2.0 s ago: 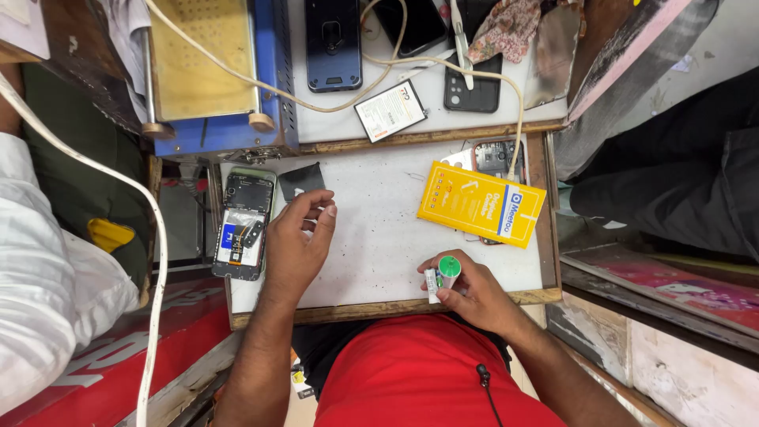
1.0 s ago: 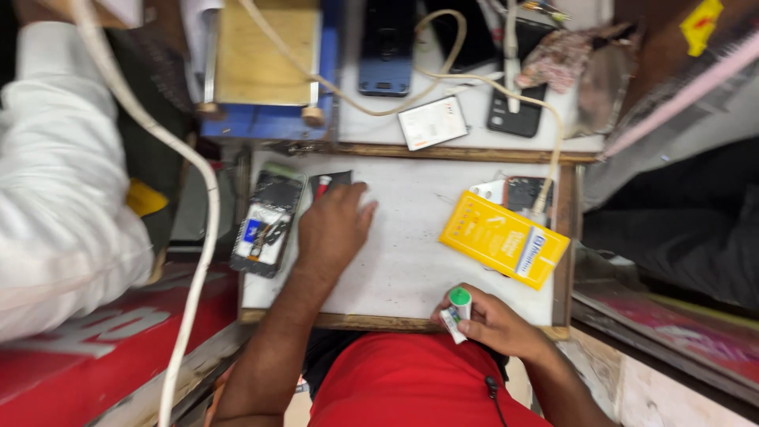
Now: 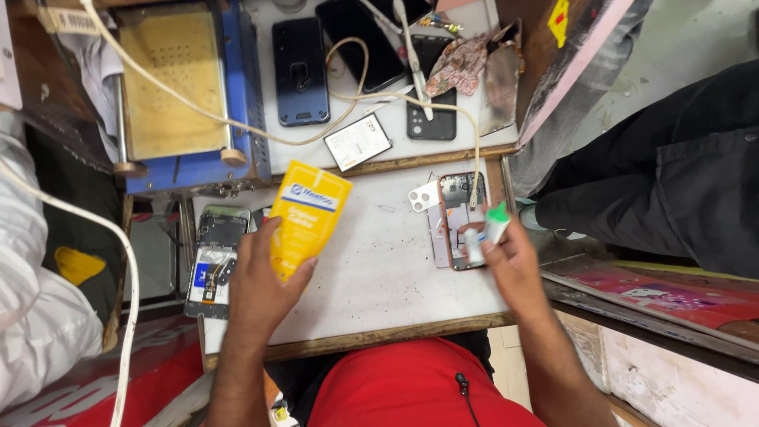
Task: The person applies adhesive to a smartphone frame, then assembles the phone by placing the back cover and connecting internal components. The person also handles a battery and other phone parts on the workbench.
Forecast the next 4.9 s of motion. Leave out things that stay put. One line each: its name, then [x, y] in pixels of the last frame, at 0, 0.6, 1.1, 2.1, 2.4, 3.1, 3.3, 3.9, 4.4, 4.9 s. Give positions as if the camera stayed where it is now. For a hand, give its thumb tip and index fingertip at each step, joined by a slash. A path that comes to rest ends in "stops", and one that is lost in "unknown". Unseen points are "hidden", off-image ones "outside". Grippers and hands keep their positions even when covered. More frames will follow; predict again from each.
yellow Meetoo box: [305, 217] [307, 255] [380, 191] outside stops
glue tube with green cap: [492, 230] [463, 105] [505, 182] [429, 278] [434, 263] [418, 254] [418, 254] [423, 254] [453, 189] [474, 56]
left hand: [310, 263]/[275, 222] [286, 285]/[273, 256] [335, 226]/[338, 197] [365, 217]/[374, 199] [379, 212]/[385, 204] [403, 225]/[409, 214] [404, 226]/[410, 215] [410, 228]/[412, 217] [381, 242]/[377, 211] [322, 202]/[309, 175]
right hand: [485, 243]/[483, 212] [450, 123]/[471, 84] [484, 194]/[505, 159] [420, 286]/[414, 263] [427, 268]/[424, 249] [412, 268]/[413, 241] [412, 267]/[412, 240] [414, 266]/[415, 236] [451, 185]/[441, 178] [469, 176]/[463, 153]

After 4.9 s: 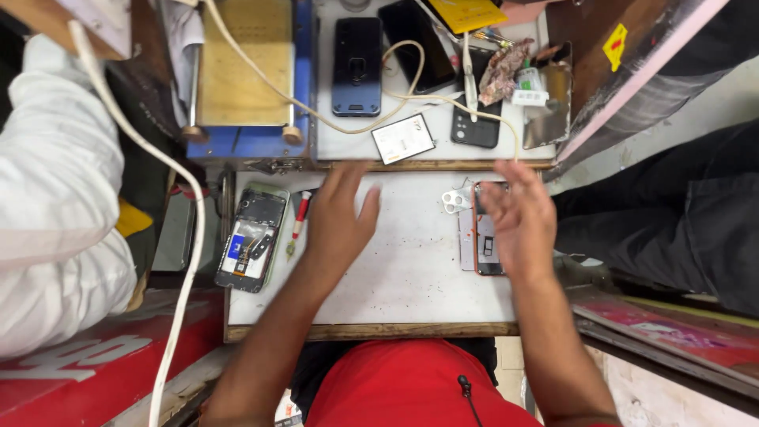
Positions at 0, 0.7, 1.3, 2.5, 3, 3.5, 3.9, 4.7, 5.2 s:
opened black smartphone with blue-labelled battery: [253, 238] [253, 238] [253, 238] [253, 238] [253, 238] [253, 238] [240, 233] [258, 241] [376, 252]
cream charging cable: [400, 107] [412, 90] [423, 21] [188, 336] [198, 322] [196, 314] [227, 302] stops
small black camera lens cover: [261, 247] [261, 247] [261, 247] [261, 247] [261, 247] [261, 247] [261, 247] [260, 233] [375, 249]
left hand: [374, 193]/[366, 167] [387, 50]/[381, 22] [419, 32]/[404, 38] [160, 324]/[152, 306] [327, 280]/[315, 257] [327, 253]/[319, 241] [259, 265]/[231, 241] [262, 245]/[246, 227] [368, 253]/[366, 242]
right hand: [517, 188]/[511, 167] [445, 299]/[434, 291] [448, 294]/[437, 285] [383, 313]/[370, 304] [400, 287]/[398, 282] [436, 59]/[438, 37] [424, 88]/[421, 74] [419, 272]/[409, 262] [420, 266]/[416, 245]

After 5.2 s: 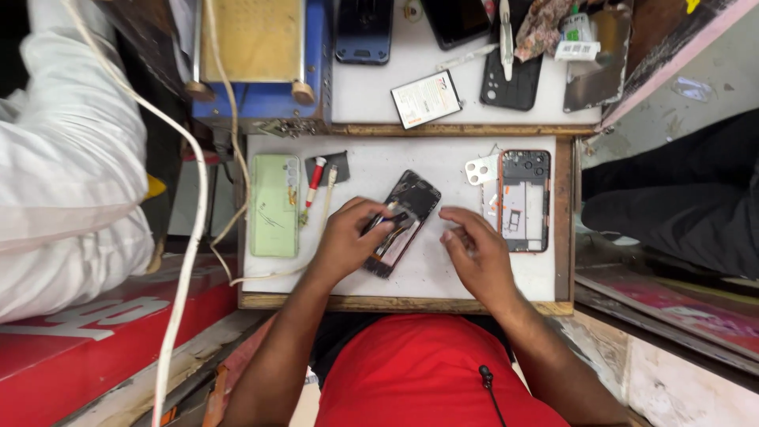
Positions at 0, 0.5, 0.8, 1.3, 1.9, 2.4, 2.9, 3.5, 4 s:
opened black smartphone with blue-labelled battery: [398, 223] [406, 217] [411, 214] [396, 215] [396, 215] [396, 215] [397, 215] [401, 238] [398, 239]
light green phone back cover: [274, 205] [274, 205] [274, 205] [274, 205] [276, 197] [326, 201] [372, 192] [409, 220] [422, 170]
small black camera lens cover: [397, 219] [380, 220] [390, 220] [415, 242] [392, 215] [374, 201] stops
pale green SIM tray: [291, 197] [291, 197] [291, 197] [291, 197] [292, 195] [344, 200] [356, 197] [372, 194] [372, 194]
left hand: [390, 224]/[388, 212] [376, 227]/[369, 223] [386, 230]/[379, 220] [416, 253]/[412, 234] [297, 235]/[266, 212] [337, 248]/[313, 209] [340, 219]/[346, 185] [363, 235]/[378, 216] [389, 278]/[376, 242]
right hand: [445, 239]/[441, 218] [437, 248]/[431, 221] [430, 259]/[422, 232] [431, 245]/[423, 230] [400, 219]/[395, 203] [388, 193]/[382, 181] [433, 206]/[431, 181] [446, 206]/[447, 176] [467, 182]/[468, 171]

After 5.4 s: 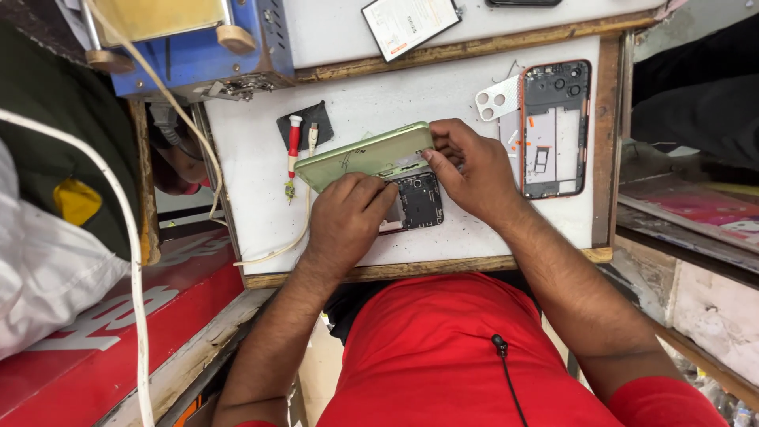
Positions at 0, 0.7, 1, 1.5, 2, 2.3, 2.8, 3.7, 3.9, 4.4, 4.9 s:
opened black smartphone with blue-labelled battery: [397, 206] [400, 205] [401, 205] [393, 205] [396, 205] [396, 204] [395, 205] [393, 204] [382, 201] [389, 201] [388, 200]
left hand: [386, 199]/[393, 184] [384, 197]/[396, 183] [387, 196]/[396, 183] [383, 189]/[386, 176] [384, 193]/[392, 183] [385, 196]/[393, 182] [390, 200]/[395, 182] [384, 204]/[395, 182] [390, 208]/[396, 185] [375, 213]/[392, 184] [381, 212]/[392, 184]
right hand: [427, 153]/[430, 132] [424, 154]/[425, 133] [422, 155]/[424, 134] [423, 157]/[423, 134] [420, 155]/[421, 137] [420, 155]/[421, 136] [420, 155]/[419, 138] [417, 158]/[418, 143] stops

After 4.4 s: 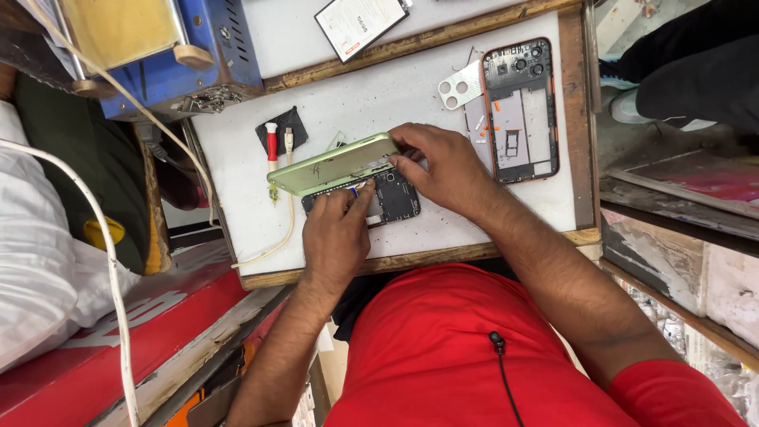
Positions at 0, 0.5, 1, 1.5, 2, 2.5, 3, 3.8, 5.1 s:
opened black smartphone with blue-labelled battery: [370, 199] [369, 198] [368, 200] [364, 199] [355, 206] [355, 212] [352, 216] [352, 216] [357, 211]
light green phone back cover: [333, 164] [336, 162] [337, 163] [337, 163] [333, 167] [344, 188] [351, 191] [365, 189] [337, 174]
left hand: [358, 211]/[371, 182] [364, 210]/[371, 182] [364, 211]/[373, 183] [367, 214]/[372, 184] [379, 219]/[374, 195] [383, 224]/[378, 205] [314, 232]/[305, 212] [332, 175]/[336, 170] [380, 192]/[382, 177]
right hand: [391, 161]/[391, 141] [393, 160]/[393, 142] [394, 160]/[395, 144] [395, 160]/[395, 144] [392, 163]/[392, 145] [399, 174]/[381, 161] [404, 181]/[386, 167] [409, 185]/[383, 166] [399, 166]/[388, 144]

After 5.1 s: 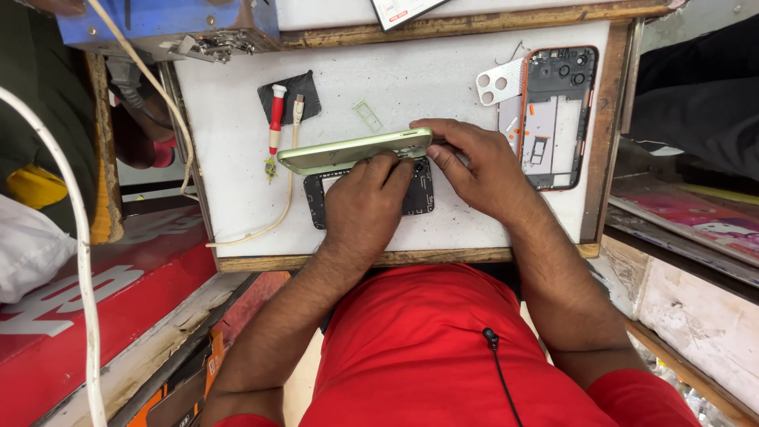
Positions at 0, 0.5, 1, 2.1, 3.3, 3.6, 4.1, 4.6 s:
light green phone back cover: [355, 151] [355, 151] [354, 151] [354, 151] [362, 155] [364, 157] [364, 173] [366, 195]
left hand: [400, 175]/[406, 160] [402, 178]/[406, 163] [412, 199]/[410, 165] [420, 199]/[416, 162] [298, 172]/[299, 145] [300, 176]/[301, 146] [298, 188]/[305, 168] [322, 231]/[325, 200]
right hand: [427, 150]/[418, 124] [427, 151]/[418, 127] [429, 151]/[418, 127] [426, 149]/[417, 125] [427, 196]/[416, 175] [427, 203]/[419, 175] [440, 193]/[444, 168] [414, 228]/[407, 193]

